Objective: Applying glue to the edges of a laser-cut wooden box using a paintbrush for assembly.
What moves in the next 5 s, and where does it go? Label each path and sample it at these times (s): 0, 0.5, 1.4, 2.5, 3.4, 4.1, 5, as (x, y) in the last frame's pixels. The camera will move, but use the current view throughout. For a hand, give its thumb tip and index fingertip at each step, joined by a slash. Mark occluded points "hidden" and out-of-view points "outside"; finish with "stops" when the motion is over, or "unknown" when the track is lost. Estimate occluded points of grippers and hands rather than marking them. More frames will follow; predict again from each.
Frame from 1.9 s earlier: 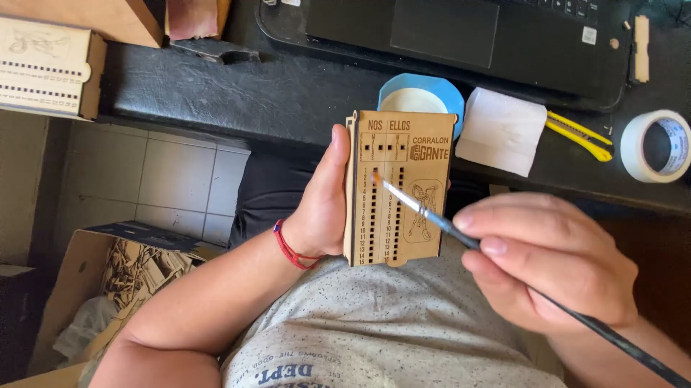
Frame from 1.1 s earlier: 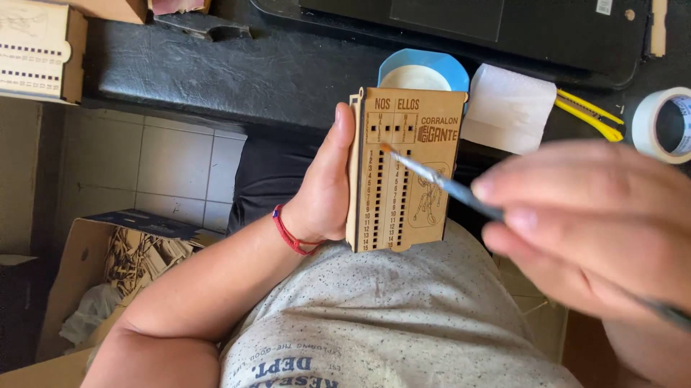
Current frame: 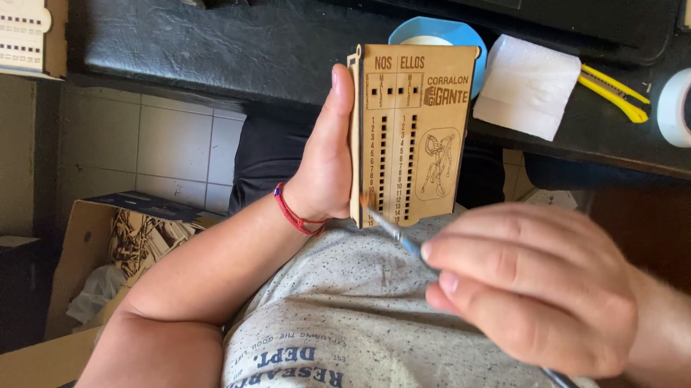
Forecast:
engraved wooden scoreboard box: (412, 135) (408, 129) (420, 146) (421, 176) (318, 119) (320, 134) (364, 140)
black-handled paintbrush: (459, 287) (454, 304) (531, 185) (599, 189) (636, 83) (589, 74) (663, 95)
left hand: (337, 73)/(436, 73) (329, 70)/(441, 76) (345, 78)/(455, 92) (362, 101)/(463, 128) (236, 65)/(352, 38) (252, 80)/(355, 62) (291, 78)/(408, 78)
right hand: (421, 300)/(452, 283) (424, 310)/(462, 303) (482, 168)/(530, 160) (500, 180)/(562, 158) (547, 63)/(561, 68) (525, 68)/(538, 66) (611, 76)/(623, 74)

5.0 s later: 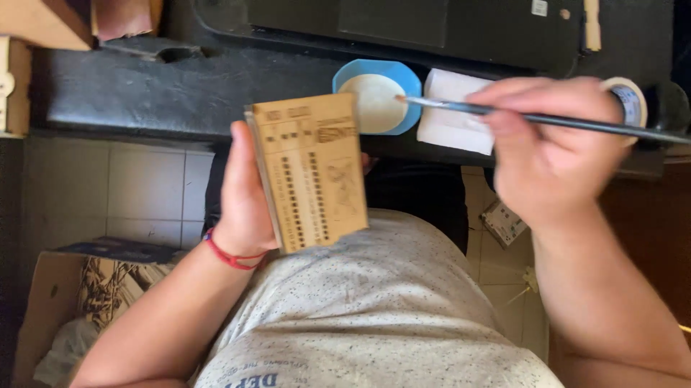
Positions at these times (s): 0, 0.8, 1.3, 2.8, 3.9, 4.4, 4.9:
engraved wooden scoreboard box: (309, 172) (282, 173) (322, 180) (329, 169) (327, 163) (337, 172) (348, 190)
black-handled paintbrush: (534, 117) (499, 92) (491, 114) (425, 312) (428, 289) (401, 305) (409, 275)
left hand: (233, 125)/(344, 115) (211, 133)/(310, 111) (247, 130)/(355, 119) (255, 125)/(355, 124) (247, 122)/(358, 115) (258, 127)/(366, 127) (277, 137)/(377, 147)
right hand: (495, 106)/(505, 103) (465, 85)/(478, 90) (519, 98)/(520, 104) (365, 314)/(373, 284) (370, 294)/(381, 273) (363, 319)/(378, 290) (365, 304)/(365, 273)

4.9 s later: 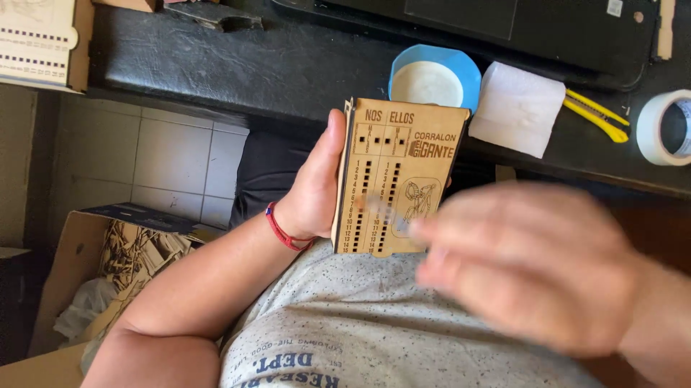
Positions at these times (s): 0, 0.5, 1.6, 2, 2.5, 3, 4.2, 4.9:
engraved wooden scoreboard box: (397, 178) (394, 186) (392, 203) (396, 197) (395, 192) (392, 189) (393, 170) (394, 148)
black-handled paintbrush: (475, 269) (554, 208) (504, 260) (495, 254) (468, 232) (521, 225) (403, 321) (456, 312)
left hand: (335, 116)/(432, 137) (336, 117)/(429, 133) (344, 120)/(455, 143) (339, 120)/(457, 128) (342, 118)/(450, 127) (349, 120)/(450, 124) (334, 105)/(430, 125) (321, 81)/(431, 106)
right hand: (422, 293)/(426, 261) (480, 189)/(514, 167) (457, 281)/(488, 264) (467, 266)/(493, 248) (434, 235)/(460, 220) (496, 232)/(534, 225) (386, 337)/(384, 303) (445, 306)/(439, 280)

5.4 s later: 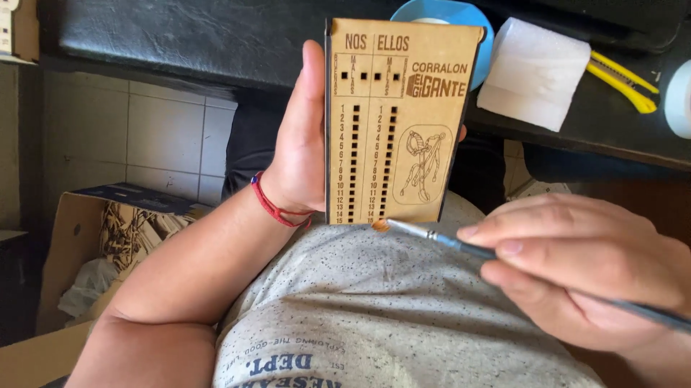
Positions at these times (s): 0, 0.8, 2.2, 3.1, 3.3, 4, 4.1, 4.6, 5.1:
engraved wooden scoreboard box: (397, 122) (394, 125) (405, 160) (386, 166) (387, 163) (400, 164) (399, 162) (412, 183) (409, 172)
black-handled paintbrush: (524, 265) (534, 219) (610, 143) (607, 273) (522, 332) (644, 213) (643, 192) (596, 192) (614, 236)
left hand: (306, 52)/(443, 77) (307, 59)/(442, 81) (332, 78)/(454, 107) (321, 69)/(453, 99) (324, 73)/(454, 99) (335, 76)/(462, 94) (329, 74)/(458, 90) (343, 92)/(475, 108) (346, 80)/(480, 104)
right hand: (480, 271)/(491, 244) (507, 218)/(522, 200) (555, 128)/(597, 89) (541, 265)/(616, 249) (501, 302)/(551, 303) (597, 207)/(628, 188) (607, 182)/(592, 178) (644, 166)/(636, 189) (630, 230)/(588, 225)

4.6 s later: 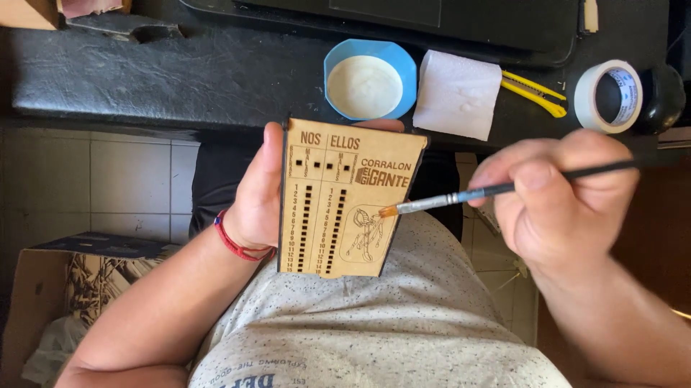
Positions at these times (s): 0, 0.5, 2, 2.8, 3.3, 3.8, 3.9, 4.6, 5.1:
engraved wooden scoreboard box: (348, 198) (345, 189) (356, 205) (355, 205) (358, 205) (353, 182) (356, 183) (351, 203) (350, 199)
black-handled paintbrush: (499, 190) (516, 224) (571, 227) (478, 286) (516, 257) (429, 348) (483, 263) (493, 196) (508, 222)
left hand: (272, 127)/(395, 129) (275, 117)/(400, 125) (291, 135)/(402, 140) (293, 130)/(404, 143) (295, 135)/(403, 138) (279, 121)/(394, 140) (285, 118)/(397, 139) (285, 128)/(404, 127) (278, 127)/(397, 126)
right hand: (526, 165)/(528, 183) (521, 217)/(499, 218) (528, 218)/(538, 211) (448, 290)/(448, 246) (481, 264)/(497, 241) (411, 361)/(405, 322) (467, 298)/(455, 264) (431, 187)/(471, 180) (449, 212)/(494, 187)

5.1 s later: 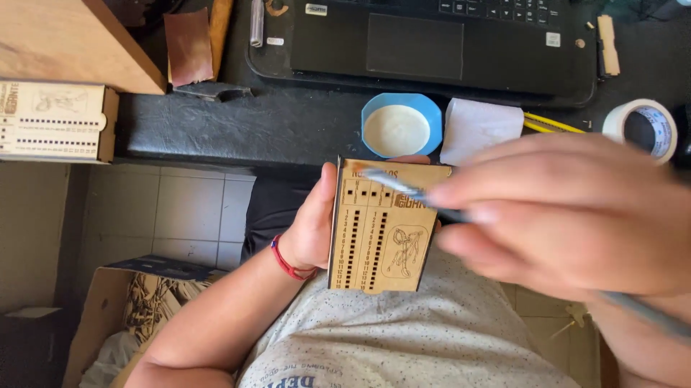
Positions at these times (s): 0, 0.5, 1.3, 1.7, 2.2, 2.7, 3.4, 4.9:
engraved wooden scoreboard box: (384, 225) (352, 230) (372, 203) (373, 200) (356, 207) (359, 199) (363, 208) (388, 160)
black-handled paintbrush: (507, 239) (635, 258) (471, 205) (467, 209) (453, 221) (453, 211) (456, 224) (476, 180)
left hand: (328, 168)/(424, 165) (305, 167)/(404, 166) (299, 156)/(392, 156) (299, 155)/(383, 151) (284, 153)/(376, 156) (283, 149)/(384, 156) (288, 157)/(390, 160) (369, 247)/(313, 166)
right hand: (461, 232)/(494, 212) (625, 257)/(638, 245) (434, 258)/(439, 226) (433, 255)/(437, 228) (414, 270)/(420, 246) (416, 257)/(423, 234) (421, 268)/(426, 244) (447, 227)/(462, 193)

